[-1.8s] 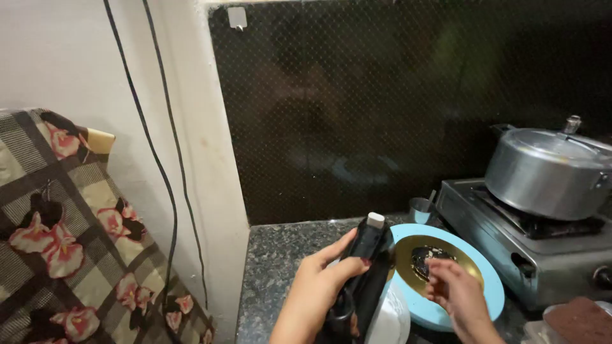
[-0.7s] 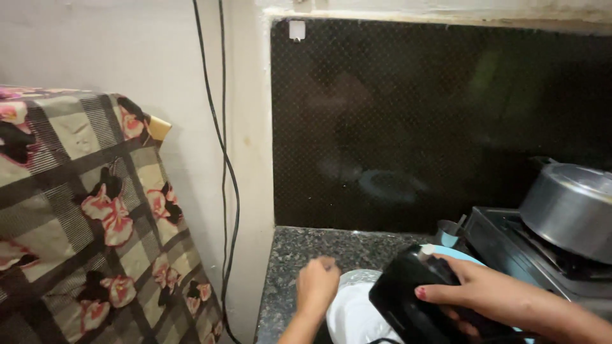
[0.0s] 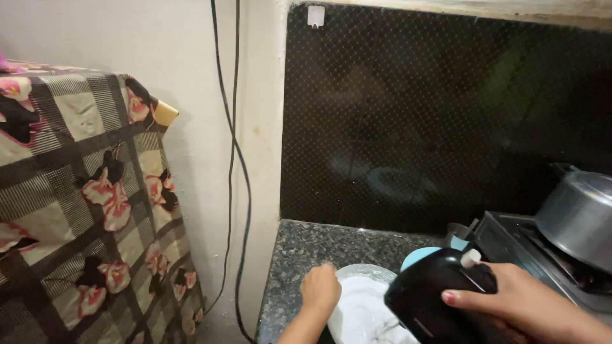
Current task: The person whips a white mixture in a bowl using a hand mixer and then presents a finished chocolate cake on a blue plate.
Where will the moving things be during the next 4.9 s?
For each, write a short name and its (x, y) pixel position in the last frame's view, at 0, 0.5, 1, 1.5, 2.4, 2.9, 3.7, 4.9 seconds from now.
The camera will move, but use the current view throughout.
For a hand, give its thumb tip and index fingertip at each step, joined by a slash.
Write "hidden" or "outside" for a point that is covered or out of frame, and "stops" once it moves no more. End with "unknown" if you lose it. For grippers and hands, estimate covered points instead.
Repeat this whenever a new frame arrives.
black electric hand mixer: (440, 301) (441, 299) (426, 298) (446, 305) (418, 284) (434, 290) (438, 277) (424, 280)
glass bowl of white cream: (373, 312) (371, 309) (368, 311) (374, 311) (367, 301) (370, 304) stops
left hand: (329, 278)/(332, 275) (337, 268)/(331, 272) (330, 268)/(322, 274) (330, 268)/(323, 272) (326, 266)/(321, 271) (328, 266)/(322, 274) (333, 264)/(318, 272) (335, 265)/(319, 271)
right hand: (447, 298)/(461, 288) (449, 296)/(463, 288) (427, 289)/(439, 279) (452, 300)/(467, 296) (415, 274)/(436, 276) (437, 287)/(445, 276) (428, 267)/(438, 248) (407, 268)/(417, 255)

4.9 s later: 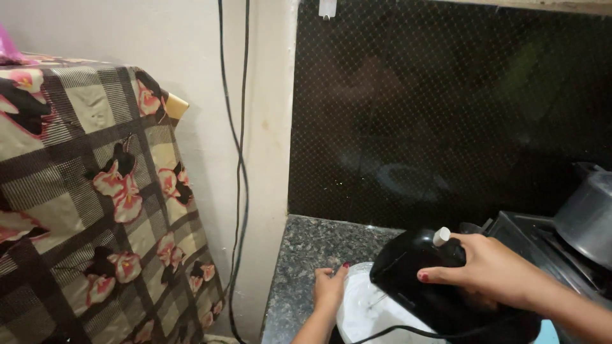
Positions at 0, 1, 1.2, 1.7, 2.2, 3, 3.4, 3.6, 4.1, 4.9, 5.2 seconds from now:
black electric hand mixer: (440, 289) (454, 298) (453, 298) (424, 280) (441, 296) (459, 290) (455, 285) (454, 286) (432, 277) (458, 305) (463, 301)
left hand: (346, 267)/(328, 272) (347, 269)/(324, 269) (340, 271)/(320, 262) (328, 284)/(320, 274) (332, 300)/(321, 293) (335, 279)/(325, 270) (337, 263)/(327, 259) (340, 263)/(329, 258) stops
right hand: (422, 276)/(433, 262) (430, 278)/(477, 289) (419, 266)/(460, 281) (393, 250)/(426, 264) (407, 268)/(456, 279) (427, 263)/(459, 274) (424, 257)/(460, 270) (427, 257)/(465, 268) (401, 249)/(436, 261) (428, 275)/(475, 289) (432, 270)/(461, 281)

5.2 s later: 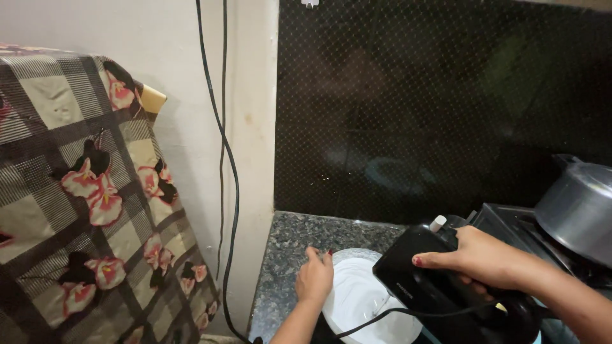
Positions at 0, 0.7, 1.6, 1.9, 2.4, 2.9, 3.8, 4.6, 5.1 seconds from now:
black electric hand mixer: (448, 290) (422, 264) (434, 279) (443, 286) (449, 291) (429, 281) (446, 291) (440, 274) (429, 270)
right hand: (417, 260)/(446, 270) (395, 238)/(426, 250) (406, 252)/(440, 263) (413, 258)/(444, 270) (417, 263)/(449, 276) (401, 252)/(439, 268) (420, 268)/(442, 265) (425, 261)/(460, 263) (410, 256)/(429, 252)

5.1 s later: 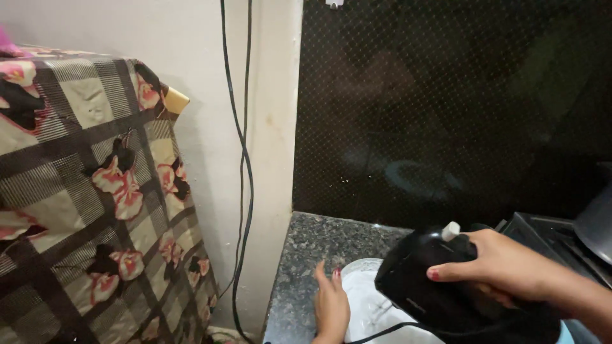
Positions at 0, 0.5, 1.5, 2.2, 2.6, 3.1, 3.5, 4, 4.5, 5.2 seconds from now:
black electric hand mixer: (449, 289) (460, 296) (479, 304) (451, 294) (448, 301) (474, 310) (475, 303) (452, 286) (448, 296) (471, 302)
left hand: (335, 271)/(319, 263) (352, 264)/(340, 251) (344, 267)/(332, 264) (353, 266)/(348, 268) (351, 264)/(341, 267) (351, 262)/(340, 259) (349, 262)/(339, 256) (348, 262)/(334, 251) (349, 261)/(336, 253) (337, 285)/(324, 278)
right hand: (429, 272)/(449, 269) (443, 283)/(461, 276) (461, 284)/(482, 284) (423, 267)/(454, 277) (419, 275)/(461, 286) (443, 285)/(492, 298) (449, 275)/(485, 287) (424, 259)/(464, 274) (422, 274)/(468, 289) (441, 269)/(478, 285)

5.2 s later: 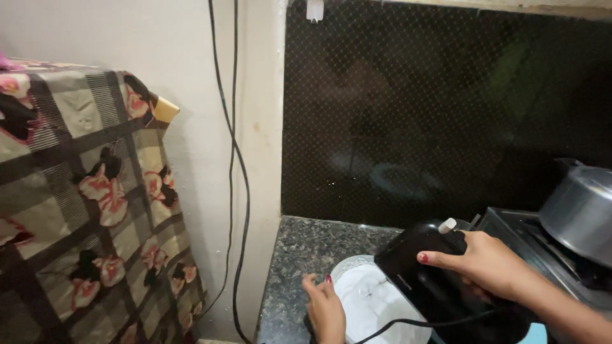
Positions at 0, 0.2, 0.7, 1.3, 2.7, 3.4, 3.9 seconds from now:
black electric hand mixer: (447, 285) (437, 284) (456, 287) (452, 292) (432, 285) (424, 278) (455, 282)
left hand: (327, 279)/(314, 274) (325, 273)/(311, 272) (336, 261)/(314, 245) (338, 263)/(310, 246) (338, 263)/(316, 248) (326, 276)/(308, 272) (349, 253)/(331, 238)
right hand: (419, 256)/(452, 269) (414, 255)/(448, 267) (448, 274)/(465, 265) (443, 281)/(454, 266) (416, 267)/(434, 261) (417, 272)/(428, 258) (461, 287)/(465, 267)

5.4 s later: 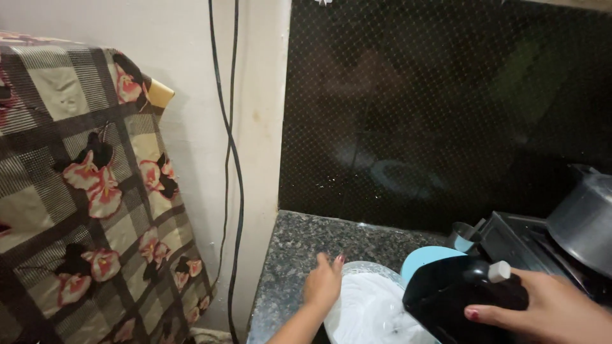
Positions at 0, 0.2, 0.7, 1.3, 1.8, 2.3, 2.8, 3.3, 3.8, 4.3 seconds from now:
black electric hand mixer: (464, 307) (445, 304) (431, 300) (453, 314) (450, 310) (452, 307) (448, 309) (475, 322) (469, 310) (455, 303)
glass bowl of white cream: (374, 311) (376, 310) (374, 312) (375, 316) (376, 317) (376, 318) (379, 319) stops
left hand: (342, 257)/(325, 259) (337, 262)/(322, 265) (336, 264)/(325, 266) (336, 264)/(325, 266) (337, 265)/(334, 278) (340, 266)/(334, 283) stops
right hand: (474, 313)/(481, 290) (455, 307)/(479, 297) (433, 295)/(449, 287) (459, 315)/(474, 289) (451, 302)/(472, 303) (419, 275)/(454, 283) (414, 278)/(460, 294) (443, 291)/(492, 311) (435, 274)/(486, 294) (418, 269)/(465, 286)

